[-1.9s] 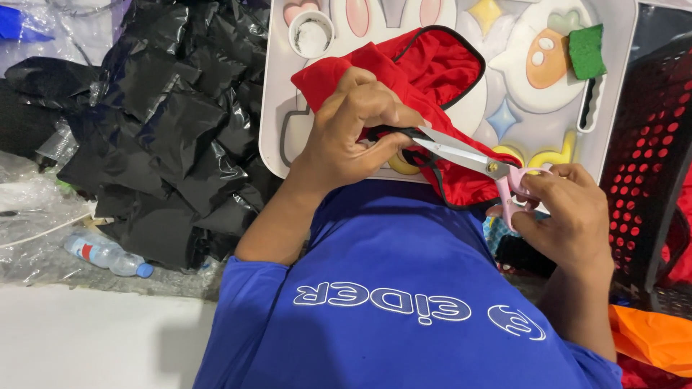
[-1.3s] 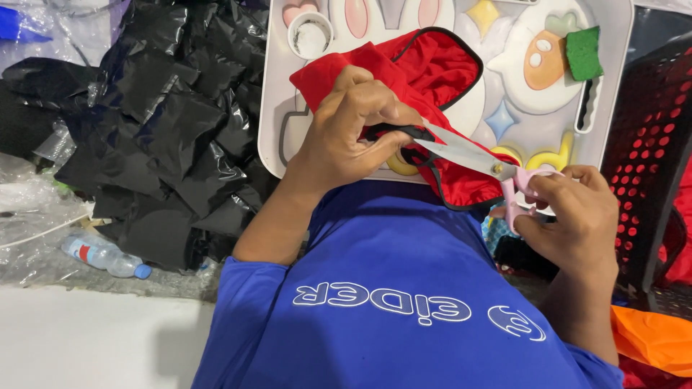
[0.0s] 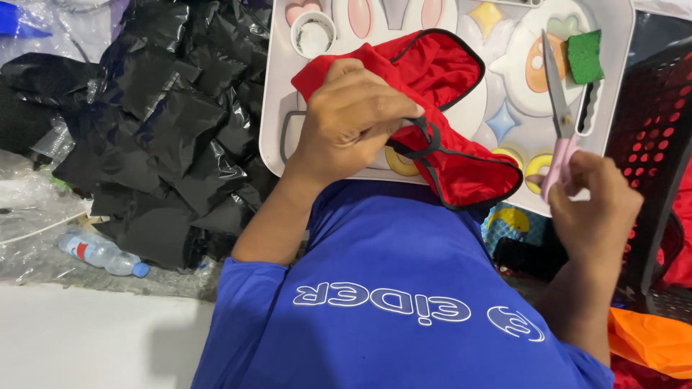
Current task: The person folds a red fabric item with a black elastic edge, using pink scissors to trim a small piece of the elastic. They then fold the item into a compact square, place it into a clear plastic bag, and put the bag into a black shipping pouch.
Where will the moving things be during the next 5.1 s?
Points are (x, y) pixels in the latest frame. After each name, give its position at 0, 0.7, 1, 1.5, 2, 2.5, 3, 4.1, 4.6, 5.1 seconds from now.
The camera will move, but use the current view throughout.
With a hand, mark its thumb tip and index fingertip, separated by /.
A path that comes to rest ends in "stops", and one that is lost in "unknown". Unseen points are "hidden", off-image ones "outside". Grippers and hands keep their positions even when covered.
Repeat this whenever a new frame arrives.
red fabric cover with black elastic edge: (422, 108) (428, 110) (431, 110) (419, 95) (390, 89) (388, 91) (405, 112) (407, 101) (414, 102) (427, 111)
pink-handled scissors: (564, 123) (536, 132) (534, 134) (610, 171) stops
left hand: (405, 123)/(416, 116) (420, 127)/(414, 117) (421, 126)/(421, 118) (406, 127)/(404, 123) (310, 85)/(308, 94) (243, 78)/(245, 103) (405, 146)/(409, 101) (447, 107)/(445, 63) (472, 116)/(469, 77) (487, 123)/(479, 100)
right hand: (546, 177)/(572, 162) (548, 167)/(560, 170) (542, 174)/(558, 166) (491, 116)/(501, 130) (524, 123)/(538, 130) (553, 134)/(547, 150) (483, 134)/(496, 137) (484, 122)/(497, 104) (496, 114)/(500, 103) (521, 106)/(512, 108)

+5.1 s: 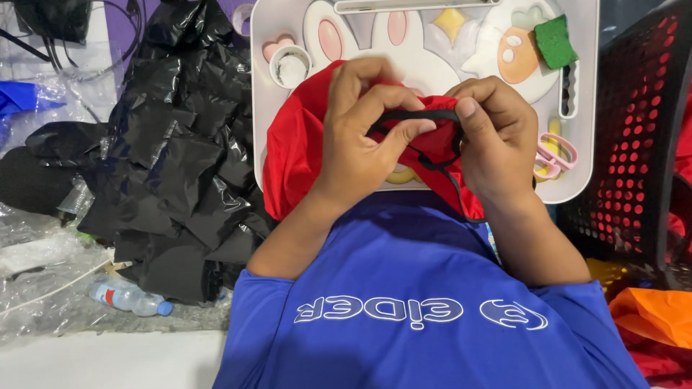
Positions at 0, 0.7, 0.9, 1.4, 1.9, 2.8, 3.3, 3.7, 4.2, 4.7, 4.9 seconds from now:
red fabric cover with black elastic edge: (378, 124) (382, 125) (386, 124) (389, 123) (391, 122) (389, 122) (407, 128) (410, 132) (409, 135) stops
pink-handled scissors: (540, 145) (540, 145) (540, 145) (540, 145) (540, 145) (540, 145) (540, 145) (520, 123) stops
left hand: (432, 126)/(419, 107) (429, 126)/(411, 109) (431, 126)/(412, 110) (430, 119)/(413, 105) (436, 119)/(419, 116) (439, 123)/(420, 111) (408, 100)/(387, 82) (421, 109)/(401, 91) (430, 105)/(429, 81) (434, 109)/(426, 88) (444, 121)/(439, 107)
right hand: (463, 105)/(457, 108) (443, 129)/(466, 105) (441, 123)/(470, 96) (440, 121)/(468, 117) (445, 118)/(446, 120) (447, 125)/(465, 111) (555, 119)/(562, 109) (538, 166)/(543, 148) (539, 166)/(543, 150) (533, 166)/(541, 143) (505, 142)/(538, 127)

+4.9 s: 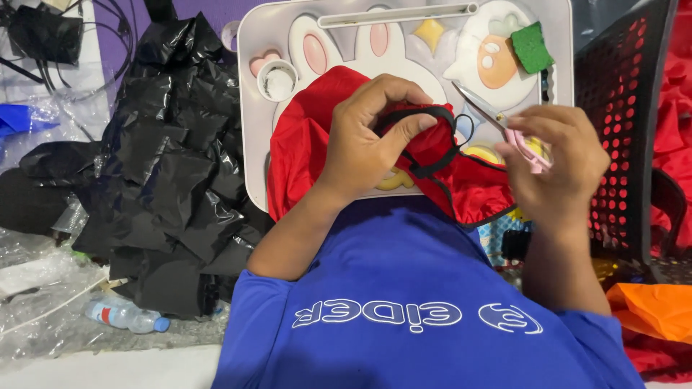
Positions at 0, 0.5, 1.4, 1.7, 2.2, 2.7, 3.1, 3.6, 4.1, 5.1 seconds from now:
red fabric cover with black elastic edge: (400, 140) (391, 136) (381, 110) (402, 127) (399, 128) (400, 124) (402, 128) (401, 120) (429, 114) (406, 84)
pink-handled scissors: (502, 120) (532, 164) stops
left hand: (430, 123)/(424, 108) (425, 120)/(420, 109) (361, 72)/(362, 47) (406, 102)/(411, 87) (410, 112)/(406, 126) (404, 112)/(397, 131) (418, 112)/(415, 128) (393, 114)/(398, 134) (363, 118)/(363, 123) (268, 84)/(255, 96)
right hand: (493, 140)/(523, 124) (461, 114)/(473, 121) (459, 172)/(486, 147) (451, 136)/(468, 109) (473, 119)/(477, 127) (488, 123)/(485, 128) (455, 117)/(453, 119) (484, 126)/(483, 126) (520, 114)/(528, 95) (537, 85)/(543, 98)

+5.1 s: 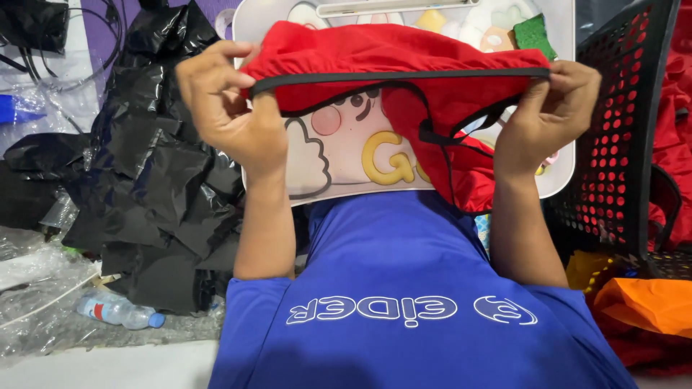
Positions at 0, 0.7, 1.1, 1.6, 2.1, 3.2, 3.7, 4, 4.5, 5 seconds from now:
red fabric cover with black elastic edge: (405, 70) (400, 73) (376, 72) (384, 71) (386, 81) (368, 68) (362, 78) (360, 76) (364, 74) (398, 66)
pink-handled scissors: (540, 151) (540, 151) (540, 151) (540, 151) (540, 151) (540, 151) (505, 110) (513, 116) (553, 148) (553, 148)
left hand: (262, 70)/(248, 83) (270, 65)/(267, 64) (226, 61)/(229, 30) (257, 82)/(240, 26) (412, 155)/(421, 159) (280, 48)/(285, 31) (301, 69)/outside (337, 80)/(248, 1) (336, 43)/outside (383, 91)/(370, 63)
right hand: (540, 72)/(546, 84) (517, 78)/(526, 75) (482, 90)/(487, 103) (500, 95)/(511, 103) (500, 95)/(489, 110) (438, 123)/(455, 92) (512, 144)/(522, 119) (521, 159)/(529, 129) (485, 114)/(481, 108) (576, 72)/(576, 72)

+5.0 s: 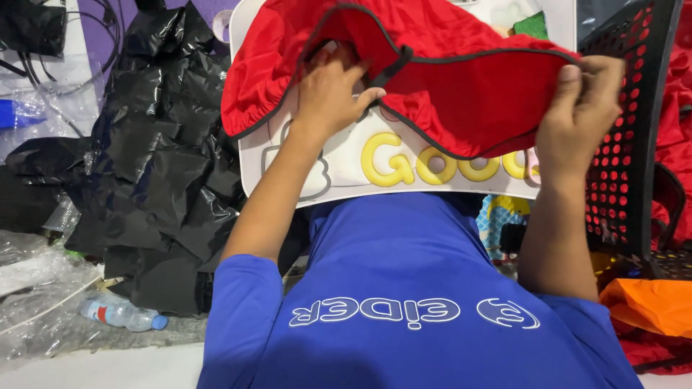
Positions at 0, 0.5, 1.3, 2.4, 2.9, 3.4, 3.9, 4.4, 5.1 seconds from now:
red fabric cover with black elastic edge: (395, 65) (391, 76) (386, 65) (370, 53) (371, 61) (358, 58) (361, 58) (356, 54) (358, 59)
left hand: (380, 90)/(368, 62) (389, 138)/(387, 108) (381, 104)/(374, 89) (383, 88)/(379, 78) (370, 107)/(376, 89) (377, 91)/(382, 73) (365, 89)/(368, 77) (359, 85)/(365, 75) (357, 106)/(361, 95)
right hand: (574, 67)/(573, 68) (589, 49)/(595, 53) (567, 87)/(590, 73) (411, 75)/(414, 62) (396, 93)/(394, 85) (499, 89)/(511, 64) (527, 122)/(520, 117) (500, 150)/(493, 144) (477, 130)/(481, 123)

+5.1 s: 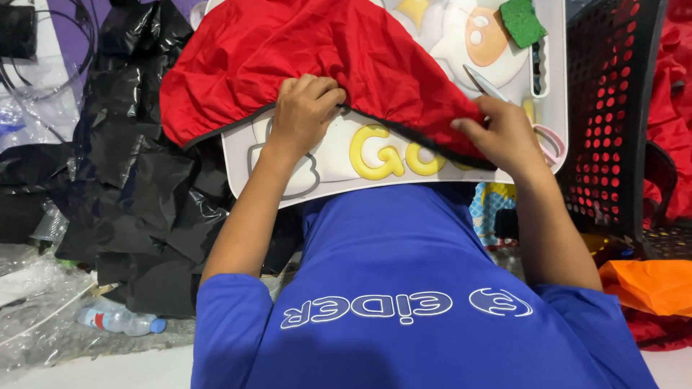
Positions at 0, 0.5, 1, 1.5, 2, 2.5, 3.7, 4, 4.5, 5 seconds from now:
red fabric cover with black elastic edge: (335, 59) (341, 70) (346, 78) (348, 80) (352, 84) (351, 81) (355, 81) (353, 83) (338, 87) (339, 79)
left hand: (338, 106)/(341, 96) (347, 118)/(352, 114) (357, 131)/(365, 127) (363, 134)/(371, 129) (382, 153)/(388, 146) (313, 69)/(326, 53) (178, 61)/(191, 70) (179, 136)/(170, 68) (166, 87)/(167, 74) (186, 126)/(171, 85)
right hand: (460, 125)/(464, 117) (461, 98)/(464, 91) (500, 90)/(500, 89) (474, 121)/(500, 107) (409, 29)/(413, 30) (382, 125)/(381, 117) (380, 151)/(371, 132) (384, 149)/(375, 130) (364, 42)/(360, 11) (354, 5)/(360, 3)

